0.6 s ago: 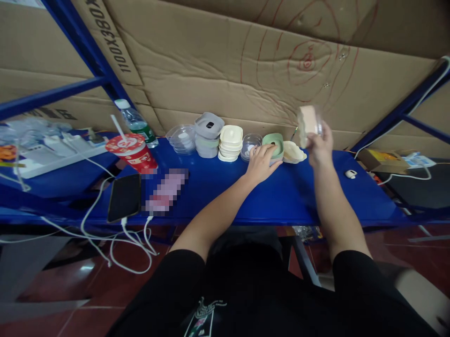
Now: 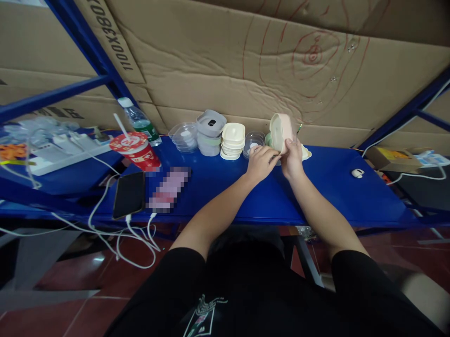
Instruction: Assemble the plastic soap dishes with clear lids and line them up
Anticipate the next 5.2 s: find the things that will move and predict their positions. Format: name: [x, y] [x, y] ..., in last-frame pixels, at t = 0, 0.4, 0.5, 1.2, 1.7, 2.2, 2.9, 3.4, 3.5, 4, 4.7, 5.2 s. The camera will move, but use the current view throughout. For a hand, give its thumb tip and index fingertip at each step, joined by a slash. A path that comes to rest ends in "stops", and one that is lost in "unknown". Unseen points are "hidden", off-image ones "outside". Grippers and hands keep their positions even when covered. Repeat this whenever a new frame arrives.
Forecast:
pink soap dish body: [284, 132] [282, 128] [288, 125] [260, 108] [259, 110] [283, 127] [284, 134] [282, 137] [283, 136] [279, 151] [277, 136] [276, 136]
cream soap dish base: [276, 132] [273, 127] [277, 125] [251, 101] [250, 102] [272, 127] [271, 129] [269, 127] [268, 127] [275, 134] [301, 145] [293, 144]
clear plastic lid: [292, 129] [292, 125] [298, 121] [266, 142] [257, 144] stops
left hand: [279, 156]/[278, 155] [276, 152]/[275, 154] [275, 150]/[275, 152] [262, 137]/[258, 133] [263, 137]/[259, 133] [274, 150]/[273, 151] [275, 149]/[270, 149] [274, 146]/[267, 146] [274, 145]/[267, 146] [275, 149]/[272, 149] [274, 160]/[276, 153] [281, 166]/[282, 158]
right hand: [287, 137]/[286, 131] [287, 137]/[280, 127] [292, 136]/[280, 127] [272, 140]/[263, 141] [262, 144]/[271, 135] [278, 141]/[280, 129] [283, 138]/[289, 127] [286, 147]/[291, 141] [284, 146]/[289, 141] [282, 144]/[285, 132] [318, 146]/[314, 143] [301, 141]/[299, 143]

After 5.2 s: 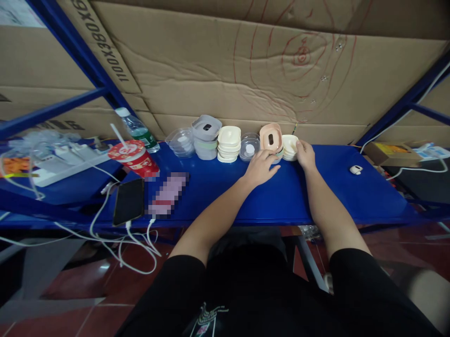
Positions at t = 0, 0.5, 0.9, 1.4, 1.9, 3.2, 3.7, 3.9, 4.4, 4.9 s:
pink soap dish body: [271, 138] [270, 137] [270, 137] [270, 137] [270, 137] [270, 137] [271, 138] [274, 134] [262, 150] [265, 176]
cream soap dish base: [290, 144] [289, 145] [288, 144] [287, 143] [288, 145] [262, 162] [255, 189] stops
left hand: [278, 166]/[279, 159] [264, 180]/[263, 176] [259, 178]/[259, 173] [249, 163]/[249, 158] [252, 165]/[251, 155] [256, 162]/[256, 157] [255, 174]/[256, 170] [256, 170]/[257, 164] [261, 167]/[252, 139] [260, 197]/[261, 166]
right hand: [297, 141]/[295, 143] [296, 138]/[297, 135] [287, 142]/[288, 137] [284, 143]/[286, 138] [289, 145]/[293, 143] [282, 140]/[277, 152] [275, 153]/[274, 151] [279, 146]/[279, 147] [282, 143]/[276, 153] [267, 168]/[280, 179]

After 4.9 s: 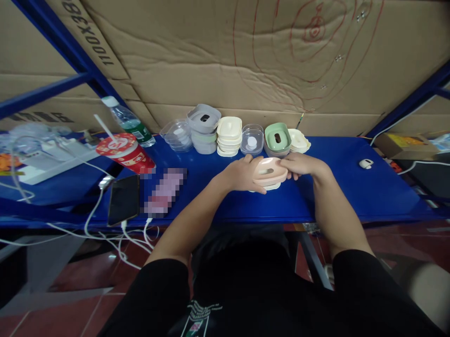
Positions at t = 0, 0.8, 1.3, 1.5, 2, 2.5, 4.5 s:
pink soap dish body: [269, 171] [260, 174] [258, 174] [257, 174] [257, 174] [257, 174] [326, 154]
clear plastic lid: [252, 139] [252, 139] [252, 139] [252, 139] [263, 136] [258, 168] [328, 149]
left hand: [263, 194]/[264, 160] [260, 170]/[254, 150] [249, 155]/[248, 151] [251, 153]/[246, 149] [250, 139]/[245, 149] [254, 167]/[237, 178] [257, 173]/[247, 172]
right hand: [271, 163]/[284, 174] [265, 169]/[279, 177] [264, 166]/[280, 173] [264, 162]/[278, 168] [280, 133]/[281, 129] [268, 155]/[278, 168] [324, 148]/[328, 143]

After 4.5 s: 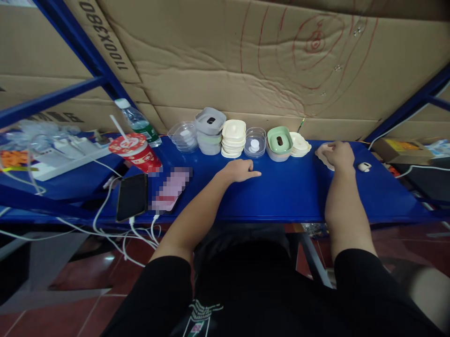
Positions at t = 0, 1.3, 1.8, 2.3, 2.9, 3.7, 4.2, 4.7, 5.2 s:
pink soap dish body: [326, 156] [336, 146] stops
clear plastic lid: [328, 152] [338, 144] stops
green soap dish body: [279, 140] [279, 140] [279, 140] [279, 141] [269, 147] [263, 173] [264, 175] [264, 173] [258, 172]
cream soap dish base: [300, 144] [300, 128] [252, 173] [264, 177] stops
clear plastic lid: [255, 142] [255, 142] [255, 142] [255, 142] [255, 142] [255, 142] [255, 139] [258, 142] [266, 148]
left hand: [260, 174]/[250, 172] [262, 157]/[258, 165] [257, 161]/[263, 176] [258, 196]/[267, 170] [269, 169]/[265, 136] [263, 192]/[261, 162] [263, 194]/[263, 166] [263, 192]/[259, 164] [264, 167]/[258, 132]
right hand: [324, 151]/[328, 147] [318, 133]/[313, 133] [266, 162]/[263, 162] [283, 156]/[284, 152] [287, 148]/[285, 151] [270, 170]/[279, 175] [259, 155]/[256, 154] [261, 154]/[261, 156] [280, 150]/[286, 152]

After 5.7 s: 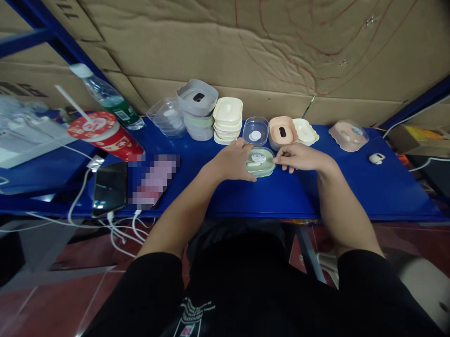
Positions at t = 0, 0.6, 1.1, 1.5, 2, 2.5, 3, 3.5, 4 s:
green soap dish body: [260, 164] [260, 163] [280, 174] [336, 159] [327, 133] [333, 134] stops
clear plastic lid: [259, 159] [260, 159] [282, 169] [338, 155] [329, 128] [335, 131] stops
cream soap dish base: [305, 131] [305, 131] [305, 131] [305, 131] [305, 131] [304, 128] [280, 148] [267, 174] [261, 185]
left hand: [256, 181]/[259, 146] [255, 183]/[258, 146] [264, 192]/[268, 146] [263, 176]/[262, 150] [263, 174]/[261, 153] [262, 174]/[260, 153] [267, 166]/[275, 134] [267, 191]/[267, 160] [270, 165]/[274, 131]
right hand: [270, 162]/[278, 164] [271, 163]/[274, 152] [282, 176]/[276, 163] [334, 162]/[333, 155] [324, 130]/[333, 128] [305, 142]/[303, 141] [293, 137]/[294, 140] [283, 146]/[279, 144] [300, 128]/[295, 136]

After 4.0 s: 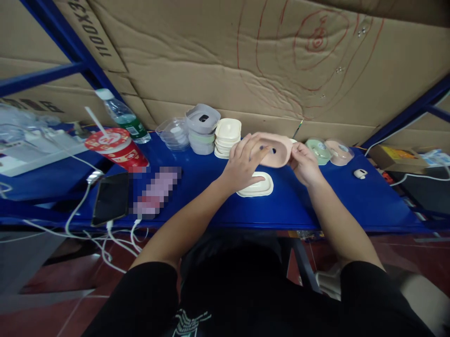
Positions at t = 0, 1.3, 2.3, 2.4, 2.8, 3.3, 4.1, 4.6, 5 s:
pink soap dish body: [271, 150] [255, 181] [255, 181] [256, 181] [254, 180] [255, 181] [264, 182] [272, 183] [272, 184]
clear plastic lid: hidden [252, 149] [250, 151] [253, 150] [268, 152] [255, 174] [264, 178] [272, 179] [273, 181]
left hand: [266, 177]/[268, 148] [248, 161]/[251, 157] [248, 161]/[251, 161] [249, 160]/[252, 159] [251, 146]/[249, 148] [252, 171]/[244, 172] [260, 176]/[249, 178] [267, 176]/[259, 177] [267, 176]/[258, 177]
right hand: [290, 146]/[287, 152] [265, 173]/[277, 181] [265, 173]/[276, 180] [265, 173]/[276, 180] [277, 155]/[277, 148] [264, 166]/[275, 180] [279, 157]/[283, 159] [291, 159]/[289, 151] [289, 164]/[285, 150]

